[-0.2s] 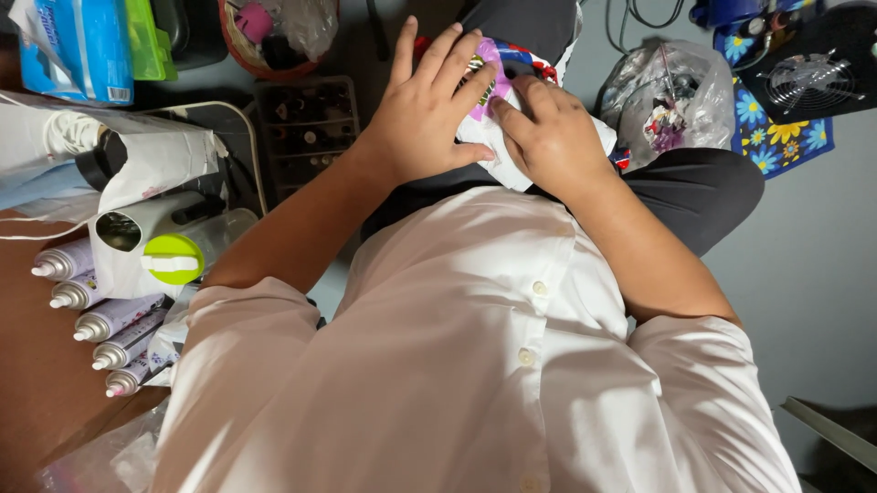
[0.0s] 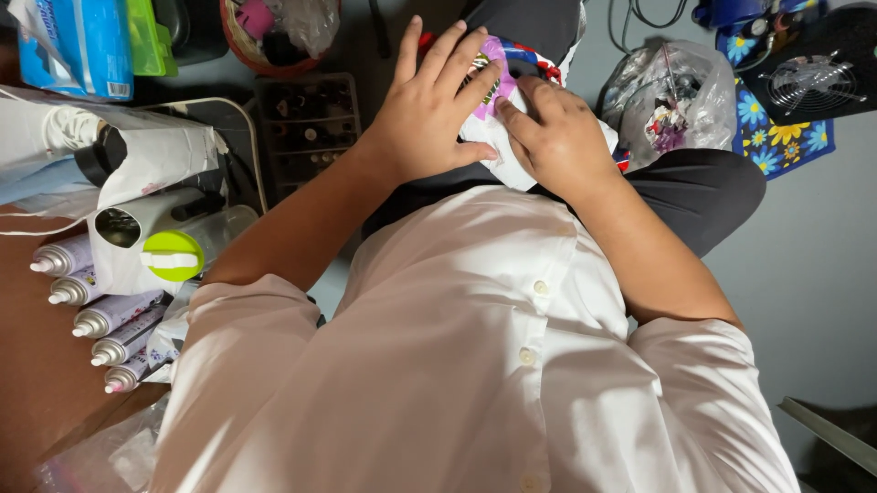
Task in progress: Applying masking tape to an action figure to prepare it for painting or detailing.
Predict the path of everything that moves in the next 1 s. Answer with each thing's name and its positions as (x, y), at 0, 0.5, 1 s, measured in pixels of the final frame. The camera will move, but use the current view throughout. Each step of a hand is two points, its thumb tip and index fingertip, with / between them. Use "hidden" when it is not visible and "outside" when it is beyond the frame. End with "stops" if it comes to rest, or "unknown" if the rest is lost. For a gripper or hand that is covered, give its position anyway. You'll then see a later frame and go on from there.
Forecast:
left hand: (498, 156)/(500, 65) (502, 154)/(499, 103) (500, 154)/(493, 105)
right hand: (508, 124)/(503, 102) (511, 122)/(517, 91) (523, 113)/(526, 81)

